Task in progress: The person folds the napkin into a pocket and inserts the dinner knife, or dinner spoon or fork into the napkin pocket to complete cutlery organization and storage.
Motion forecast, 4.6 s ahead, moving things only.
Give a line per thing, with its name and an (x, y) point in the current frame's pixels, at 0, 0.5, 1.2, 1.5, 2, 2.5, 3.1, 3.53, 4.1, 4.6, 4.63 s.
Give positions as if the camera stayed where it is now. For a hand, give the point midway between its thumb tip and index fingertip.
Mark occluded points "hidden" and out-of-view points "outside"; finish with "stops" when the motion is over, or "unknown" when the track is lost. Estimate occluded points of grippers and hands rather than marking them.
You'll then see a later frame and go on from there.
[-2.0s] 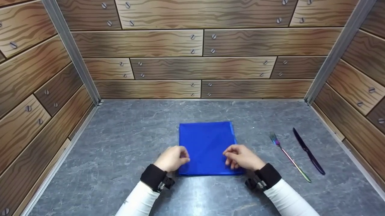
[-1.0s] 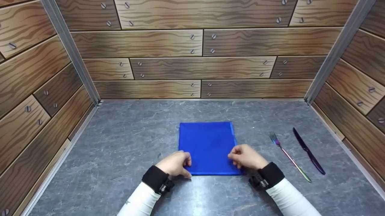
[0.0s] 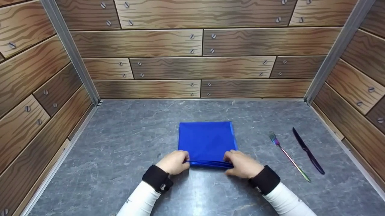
left hand: (193, 164) (191, 165) (192, 157) (191, 159) (190, 160) (189, 156) (186, 156) (187, 155) (190, 155) (193, 158) (193, 158)
right hand: (230, 168) (233, 164) (234, 162) (237, 167) (241, 162) (238, 156) (242, 159) stops

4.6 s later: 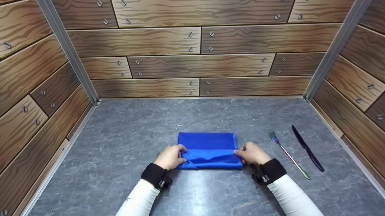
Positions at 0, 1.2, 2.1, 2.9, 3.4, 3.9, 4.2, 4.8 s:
blue cloth napkin: (208, 151) (209, 151) (208, 152) (208, 151) (208, 151) (206, 158) stops
left hand: (192, 157) (195, 160) (195, 160) (195, 160) (195, 160) (192, 158) (184, 152) (185, 153)
right hand: (242, 156) (237, 169) (214, 137) (214, 140) (211, 142) (214, 155) (216, 161) (224, 161)

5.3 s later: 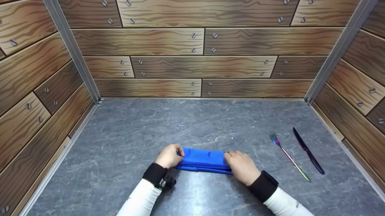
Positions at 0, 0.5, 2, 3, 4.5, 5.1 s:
left hand: (188, 159) (190, 163) (195, 163) (196, 162) (193, 154) (194, 148)
right hand: (232, 161) (236, 173) (239, 168) (228, 158) (200, 152) (201, 151)

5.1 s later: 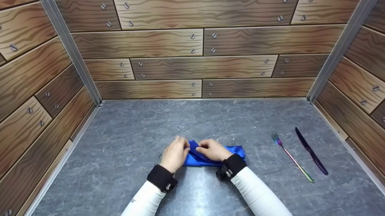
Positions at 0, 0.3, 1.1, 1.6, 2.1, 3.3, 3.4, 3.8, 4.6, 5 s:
left hand: (195, 149) (199, 159) (195, 156) (195, 156) (194, 155) (195, 154) (193, 152) (189, 151) stops
right hand: (203, 152) (203, 150) (200, 159) (201, 160) (201, 159) (200, 161) (199, 160) (199, 161) (198, 161) (202, 167)

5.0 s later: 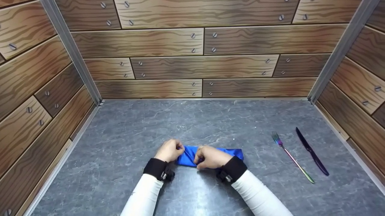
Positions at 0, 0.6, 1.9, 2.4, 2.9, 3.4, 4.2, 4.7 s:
left hand: (189, 152) (187, 149) (187, 154) (189, 155) (195, 165) (195, 165) (194, 157) (194, 149)
right hand: (203, 167) (204, 166) (194, 159) (213, 144) (235, 164) (241, 169) (243, 154) (244, 143)

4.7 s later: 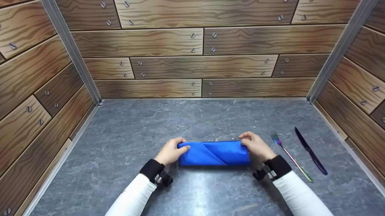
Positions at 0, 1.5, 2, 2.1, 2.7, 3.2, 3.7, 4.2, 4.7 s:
left hand: (194, 148) (203, 156) (203, 156) (203, 156) (202, 155) (199, 160) (207, 169) (207, 158) (212, 168)
right hand: (243, 143) (209, 151) (223, 152) (225, 152) (230, 144) (231, 149) (218, 139) (222, 141) (219, 153)

